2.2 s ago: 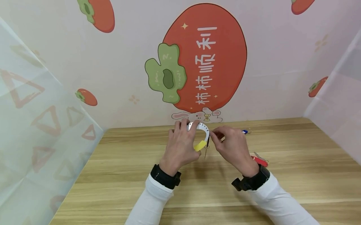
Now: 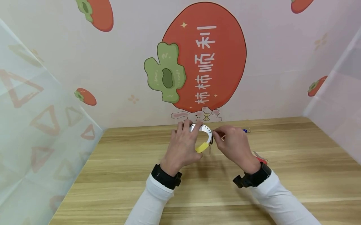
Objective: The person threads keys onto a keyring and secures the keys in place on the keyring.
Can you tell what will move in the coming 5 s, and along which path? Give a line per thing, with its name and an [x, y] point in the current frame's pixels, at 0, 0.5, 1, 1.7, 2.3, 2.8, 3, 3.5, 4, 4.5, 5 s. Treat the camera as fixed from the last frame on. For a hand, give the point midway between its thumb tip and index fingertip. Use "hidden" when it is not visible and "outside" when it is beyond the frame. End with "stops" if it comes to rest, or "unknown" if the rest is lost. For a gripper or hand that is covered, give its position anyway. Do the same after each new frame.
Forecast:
perforated metal keyring with yellow grip: [196, 137] [195, 137] [195, 138] [189, 135] [183, 132] [181, 131] [180, 131] [174, 130] stops
key with black tag: [211, 143] [211, 143] [212, 144] [206, 143] [200, 140] [198, 142] [198, 139] [196, 140] [195, 145] [196, 144] [196, 142]
left hand: [199, 139] [199, 138] [198, 138] [193, 138] [187, 134] [186, 133] [186, 133] [179, 130] [180, 131] stops
right hand: [211, 133] [211, 133] [210, 133] [211, 136] [225, 133] [236, 142] [237, 144] [239, 144] [245, 152] [249, 156] [250, 156]

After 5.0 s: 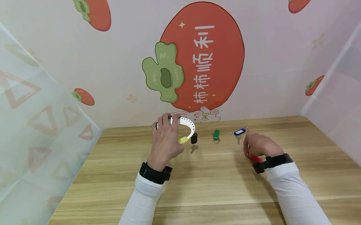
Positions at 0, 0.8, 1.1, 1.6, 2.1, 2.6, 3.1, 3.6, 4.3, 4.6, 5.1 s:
perforated metal keyring with yellow grip: [175, 130] [175, 130] [175, 130] [176, 132] [179, 134] [183, 136] [183, 137] stops
key with black tag: [194, 142] [195, 145] [194, 139] [196, 144] [198, 149] [202, 150] [200, 148] [201, 152] stops
key with red tag: [256, 159] [244, 150] [239, 145] [228, 140] [226, 143] [227, 142] [227, 142] [224, 142] stops
left hand: [176, 131] [176, 131] [176, 131] [177, 131] [181, 136] [189, 139] [184, 139] [183, 143] [188, 142] [186, 142] [190, 143]
right hand: [248, 156] [239, 140] [236, 137] [229, 131] [225, 133] stops

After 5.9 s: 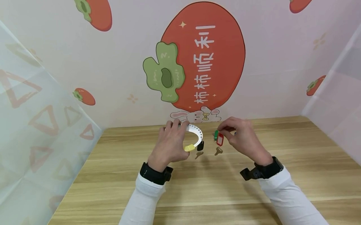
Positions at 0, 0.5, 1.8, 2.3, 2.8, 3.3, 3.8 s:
key with black tag: [200, 149] [201, 149] [204, 152] [205, 153] stops
key with red tag: [219, 143] [214, 143] [211, 149] stops
left hand: [184, 138] [185, 138] [189, 140] stops
right hand: [218, 132] [214, 133] [210, 139] [209, 141] [207, 142] [207, 144] [207, 140]

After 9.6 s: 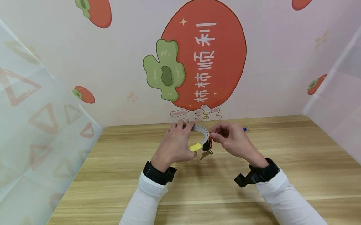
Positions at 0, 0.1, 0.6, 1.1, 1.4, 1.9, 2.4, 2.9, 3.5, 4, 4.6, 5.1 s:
key with black tag: [205, 149] [207, 149] [206, 151] [207, 153] [209, 154] [210, 153] [208, 153] [209, 156] [208, 154] [207, 152] stops

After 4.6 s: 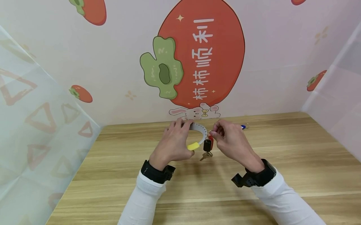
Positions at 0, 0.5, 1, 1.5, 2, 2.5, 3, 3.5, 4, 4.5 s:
left hand: [190, 137] [191, 137] [191, 137] [191, 137] [198, 136] [200, 136] [206, 137] [209, 142] [209, 142] [194, 134]

